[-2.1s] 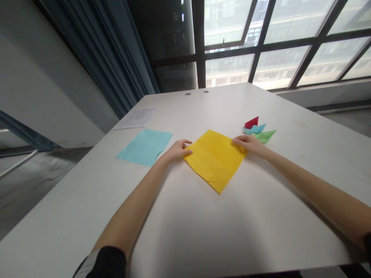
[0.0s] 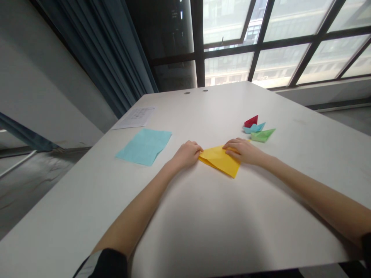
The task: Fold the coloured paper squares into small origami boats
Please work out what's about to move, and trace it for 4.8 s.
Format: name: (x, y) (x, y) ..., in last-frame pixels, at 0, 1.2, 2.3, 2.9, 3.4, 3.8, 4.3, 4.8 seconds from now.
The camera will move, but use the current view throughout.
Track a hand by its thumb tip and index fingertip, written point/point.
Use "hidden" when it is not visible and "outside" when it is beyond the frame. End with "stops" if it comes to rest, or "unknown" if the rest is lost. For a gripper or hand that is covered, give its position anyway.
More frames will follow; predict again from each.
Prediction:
yellow paper square: (222, 158) (216, 159) (215, 157) (218, 152) (213, 156) stops
left hand: (198, 152)/(203, 153) (212, 164)/(201, 147) (199, 142)/(195, 138) (214, 165)/(212, 155) (207, 161)/(207, 156) unknown
right hand: (228, 152)/(224, 150) (229, 171)/(221, 148) (227, 147)/(227, 149) (236, 138)/(235, 133) (233, 149)/(229, 149) (233, 150)/(231, 142) (234, 150)/(232, 140) (237, 146)/(235, 146)

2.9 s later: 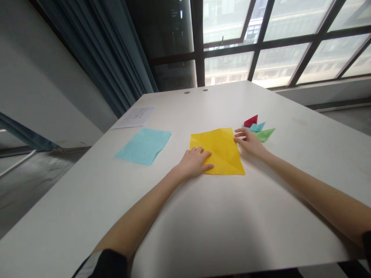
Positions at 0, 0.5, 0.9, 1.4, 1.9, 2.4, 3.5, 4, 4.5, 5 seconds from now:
yellow paper square: (217, 151) (212, 156) (211, 156) (212, 154) (213, 154) (214, 159) (213, 161) (212, 162) (221, 148) (217, 143)
left hand: (213, 165)/(211, 154) (206, 160)/(206, 156) unknown
right hand: (235, 138)/(234, 133) (232, 149)/(228, 148) (232, 149)/(230, 142) (233, 150)/(231, 140) (237, 146)/(234, 146) (239, 145)/(232, 147) (228, 171)/(218, 147) (226, 156)/(222, 157) (238, 132)/(233, 133) (236, 134)/(237, 127)

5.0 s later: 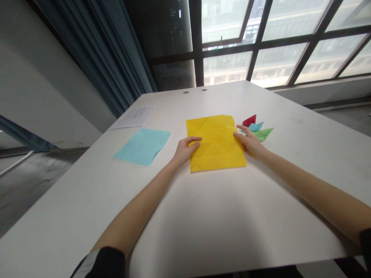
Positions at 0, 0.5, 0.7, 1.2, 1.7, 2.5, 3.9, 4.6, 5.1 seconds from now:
yellow paper square: (216, 143) (213, 144) (212, 143) (212, 142) (213, 146) (218, 172) (210, 145) (222, 153) (215, 154)
left hand: (200, 143)/(202, 140) (199, 142)/(199, 138) (200, 142)/(198, 137) (199, 140)/(197, 135) (200, 141)/(198, 135) (203, 152)/(205, 141) (201, 140)/(199, 138) (210, 147)/(209, 148) (210, 149)/(204, 138)
right hand: (234, 133)/(235, 126) (229, 141)/(226, 135) (229, 141)/(226, 135) (230, 139)/(227, 134) (230, 139)/(228, 137) (233, 143)/(223, 140) (230, 139)/(229, 138) (227, 146)/(227, 138) (223, 150)/(218, 143)

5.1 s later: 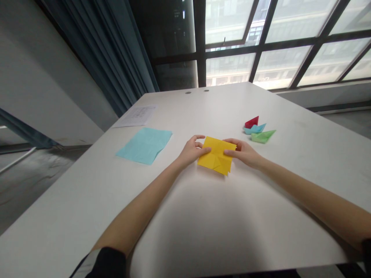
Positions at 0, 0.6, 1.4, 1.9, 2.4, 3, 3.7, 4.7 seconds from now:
yellow paper square: (217, 155) (213, 148) (220, 160) (215, 157) (215, 156) stops
left hand: (212, 150)/(206, 139) (206, 144)/(203, 145) (214, 164)/(218, 160) (214, 162)/(216, 155) (213, 160)/(211, 148) (204, 155)/(205, 147) (204, 154)/(204, 148) (210, 158)/(212, 157)
right hand: (225, 151)/(220, 144) (223, 153)/(222, 140) (227, 151)/(224, 142) (223, 158)/(217, 158) (224, 156)/(218, 155) (228, 152)/(221, 152) (229, 151)/(226, 146) (224, 158)/(220, 156)

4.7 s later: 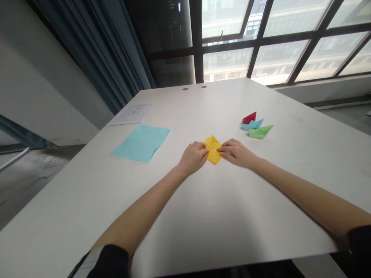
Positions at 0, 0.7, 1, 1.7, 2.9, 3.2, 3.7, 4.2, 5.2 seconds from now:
yellow paper square: (213, 150) (213, 149) (212, 149) (213, 150) (211, 147) (213, 139) (213, 136) (212, 144) (213, 149)
left hand: (208, 155)/(209, 153) (204, 151)/(201, 153) (202, 150)/(201, 146) (203, 154)/(208, 155) (202, 148)/(200, 146) (207, 148)/(200, 142) (207, 148)/(200, 139) (196, 142)/(197, 140) (204, 152)/(202, 144)
right hand: (222, 154)/(217, 152) (219, 155)/(220, 152) (219, 156)/(220, 152) (219, 156)/(219, 151) (218, 164)/(214, 160) (220, 153)/(222, 148) (226, 143)/(229, 137) (226, 150)/(219, 149) (224, 149)/(222, 143)

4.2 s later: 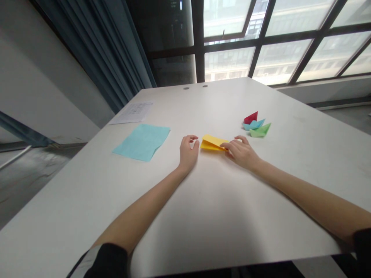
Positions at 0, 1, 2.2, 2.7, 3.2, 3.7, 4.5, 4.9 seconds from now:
yellow paper square: (213, 144) (214, 149) (215, 152) (214, 152) (212, 151) (215, 154) (213, 152) (213, 148)
left hand: (197, 142)/(198, 139) (205, 151)/(203, 144) (205, 153)/(208, 153) (211, 154)/(212, 154) (204, 150)/(202, 145) (205, 155)/(210, 154) (209, 151)/(208, 150) (209, 151)/(208, 148)
right hand: (227, 150)/(221, 149) (225, 149)/(224, 142) (229, 150)/(224, 152) (221, 155)/(216, 150) (221, 156)/(218, 150) (221, 155)/(218, 149) (222, 163)/(215, 162) (220, 161)/(215, 157)

